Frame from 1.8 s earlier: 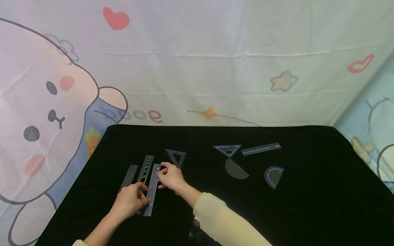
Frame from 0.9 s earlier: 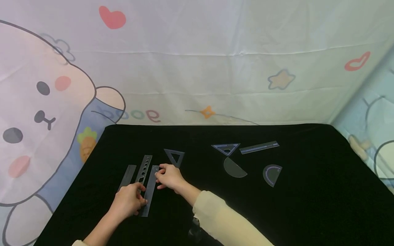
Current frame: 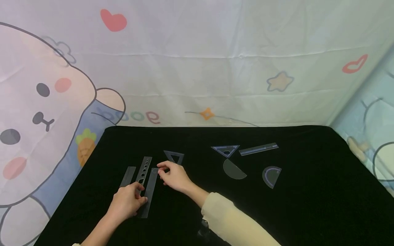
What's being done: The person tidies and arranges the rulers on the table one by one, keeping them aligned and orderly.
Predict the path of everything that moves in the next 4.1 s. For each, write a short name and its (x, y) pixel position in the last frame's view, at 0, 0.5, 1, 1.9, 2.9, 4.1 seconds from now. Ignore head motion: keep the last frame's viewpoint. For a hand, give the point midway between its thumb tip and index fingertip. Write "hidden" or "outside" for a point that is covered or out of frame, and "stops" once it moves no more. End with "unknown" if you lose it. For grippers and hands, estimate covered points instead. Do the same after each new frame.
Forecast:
left hand: (147, 190) (158, 178) (175, 167) (202, 155) (226, 146) (239, 144)
right hand: (160, 165) (170, 156) (185, 148) (215, 142) (248, 135) (265, 138)

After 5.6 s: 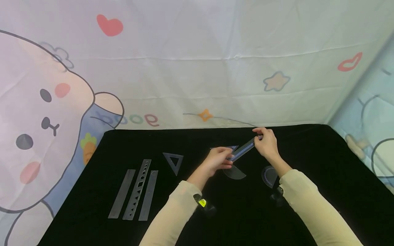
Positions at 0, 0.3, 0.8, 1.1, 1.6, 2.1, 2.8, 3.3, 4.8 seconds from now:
blue-striped straight ruler: (244, 148) (238, 155) (230, 162) (225, 167) (216, 167) (205, 173) (187, 182) (177, 187) (160, 194)
left hand: (229, 149) (228, 156) (223, 165) (219, 168) (211, 172) (201, 179) (184, 186) (173, 191) (158, 194)
right hand: (251, 133) (242, 136) (231, 140) (225, 140) (220, 144) (208, 149) (193, 157) (183, 162) (166, 169)

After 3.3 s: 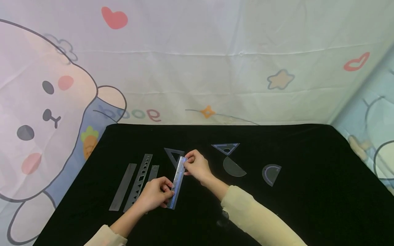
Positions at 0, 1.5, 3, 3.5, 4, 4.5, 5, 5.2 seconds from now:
blue-striped straight ruler: (177, 182) (158, 188) stops
left hand: (174, 186) (158, 188) (160, 181) (163, 158) (163, 146) stops
right hand: (184, 158) (167, 165) (169, 162) (179, 150) (183, 147) stops

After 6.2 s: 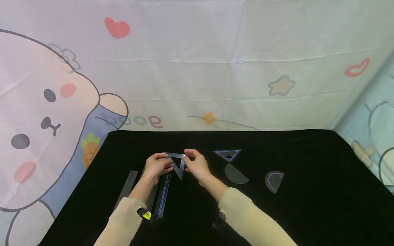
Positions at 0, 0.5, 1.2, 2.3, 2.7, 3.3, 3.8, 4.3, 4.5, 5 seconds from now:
clear triangle set square: (177, 162) (178, 164) (180, 175) (182, 197) (184, 204) (186, 212) stops
left hand: (170, 156) (170, 160) (172, 172) (178, 188) (180, 194) (181, 199) stops
right hand: (184, 151) (184, 160) (184, 169) (186, 188) (189, 194) (191, 200) stops

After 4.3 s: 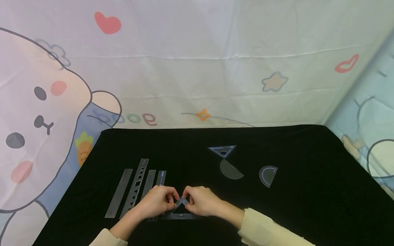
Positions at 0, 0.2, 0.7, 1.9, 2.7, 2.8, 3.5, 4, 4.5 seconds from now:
left hand: (176, 199) (176, 198) (176, 198) (183, 178) (191, 156) (192, 153) (200, 148) (206, 149) (211, 147)
right hand: (185, 198) (184, 198) (184, 196) (193, 177) (210, 155) (212, 153) (224, 144) stops

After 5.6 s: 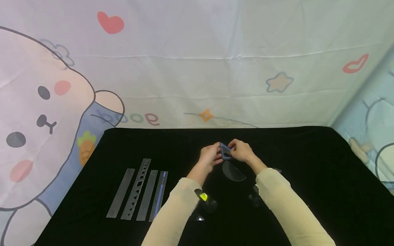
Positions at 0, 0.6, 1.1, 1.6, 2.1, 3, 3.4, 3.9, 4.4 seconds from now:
blue triangle set square: (225, 152) (222, 154) (219, 157) (216, 163) (215, 162) (212, 164) (212, 174) (215, 185) (222, 198)
left hand: (215, 143) (215, 146) (213, 149) (210, 154) (208, 159) (204, 162) (205, 170) (208, 178) (215, 190)
right hand: (228, 147) (225, 148) (220, 153) (218, 160) (216, 161) (215, 158) (213, 166) (215, 175) (223, 188)

